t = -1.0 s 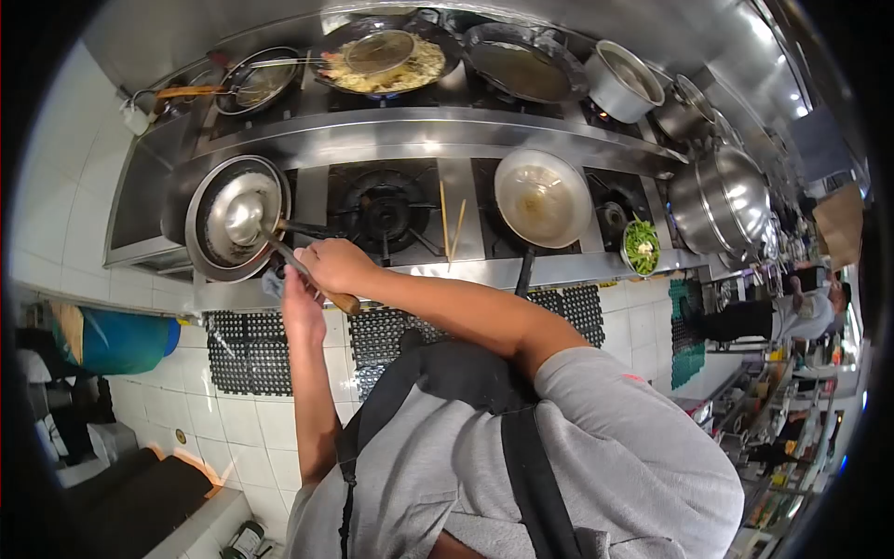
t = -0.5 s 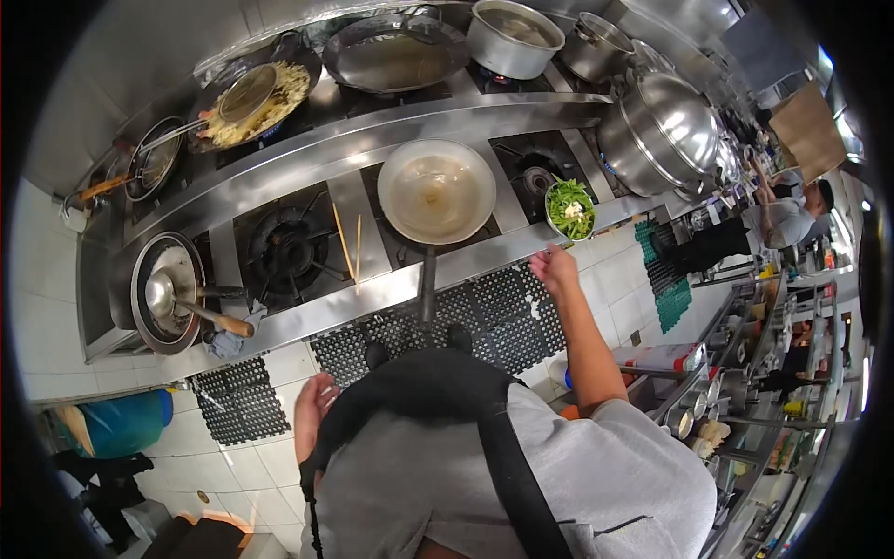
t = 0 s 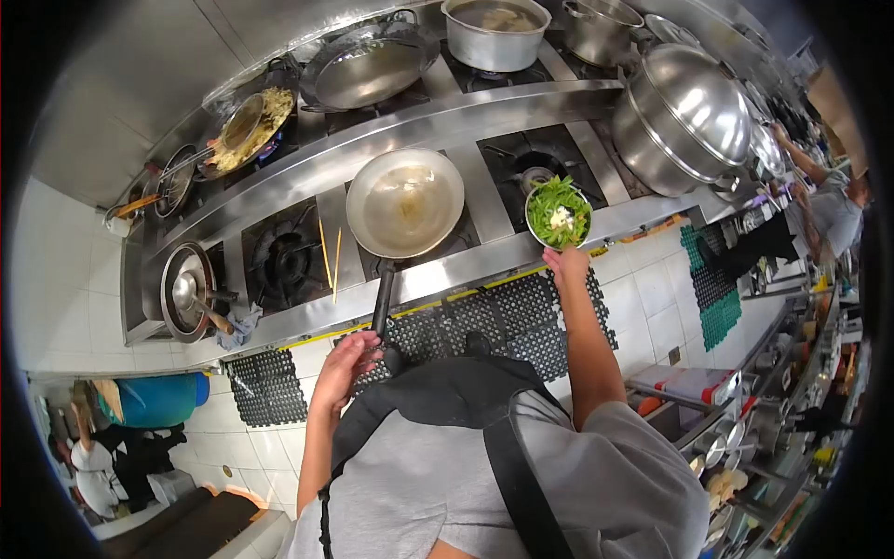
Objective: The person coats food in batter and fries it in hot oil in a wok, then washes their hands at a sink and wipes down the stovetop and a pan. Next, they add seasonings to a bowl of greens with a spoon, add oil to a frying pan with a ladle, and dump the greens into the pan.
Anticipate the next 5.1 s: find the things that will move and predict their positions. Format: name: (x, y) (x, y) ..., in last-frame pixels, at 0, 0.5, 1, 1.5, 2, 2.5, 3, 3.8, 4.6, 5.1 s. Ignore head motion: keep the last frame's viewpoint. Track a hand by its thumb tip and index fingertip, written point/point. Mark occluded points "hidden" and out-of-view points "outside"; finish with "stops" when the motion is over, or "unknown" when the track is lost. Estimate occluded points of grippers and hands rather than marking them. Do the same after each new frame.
small steel bowl: (559, 217) (492, 263) (430, 326) (358, 283) (319, 243) (294, 123) (332, 120) (342, 138) (329, 144) (340, 145)
chopped leafy greens with seasonings: (557, 212) (486, 262) (425, 328) (357, 287) (308, 239) (280, 108) (318, 104) (330, 124) (317, 128) (328, 128)
left hand: (358, 340)/(373, 337) (400, 275)/(419, 278) (377, 271)/(422, 282) (320, 301)/(346, 277) (314, 263)/(322, 250) (279, 130)/(306, 127) (328, 143)/(345, 140) (346, 160)/(359, 155) (335, 171)/(344, 158) (345, 171)/(356, 162)
right hand: (564, 244)/(562, 240) (533, 243)/(523, 247) (441, 269)/(433, 279) (384, 302)/(388, 214) (322, 271)/(338, 187) (278, 134)/(301, 97) (327, 129)/(346, 94) (343, 148)/(356, 97) (333, 151)/(345, 98) (344, 152)/(356, 99)

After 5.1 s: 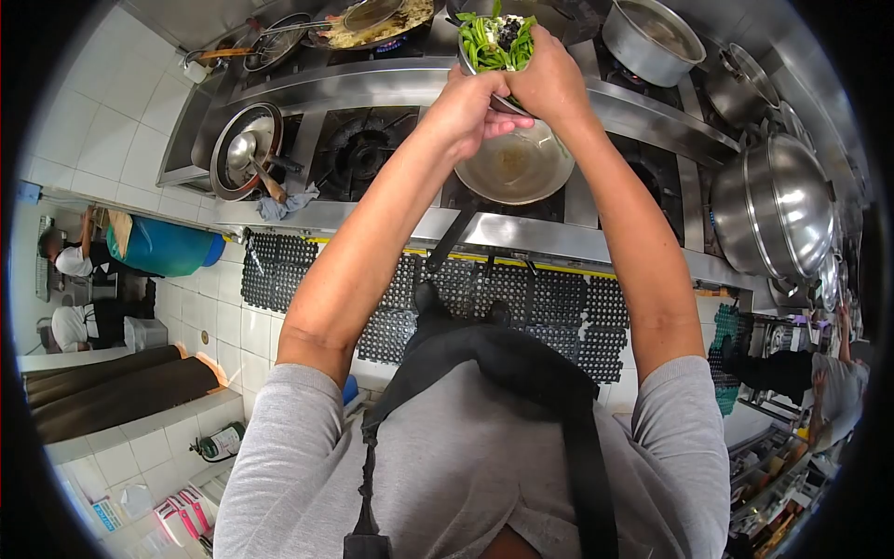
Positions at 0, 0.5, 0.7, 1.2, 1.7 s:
small steel bowl: (500, 63) (500, 72) (500, 74) (501, 76) (500, 106)
chopped leafy greens with seasonings: (496, 42) (494, 52) (495, 53) (497, 56) (512, 153)
left hand: (503, 87)/(514, 85) (502, 95)/(495, 84) (502, 96)/(487, 84) (495, 93)/(476, 78) (483, 133)/(468, 85)
right hand: (502, 71)/(534, 31) (501, 79)/(530, 41) (500, 80)/(529, 41) (502, 78)/(529, 46) (516, 155)/(540, 118)

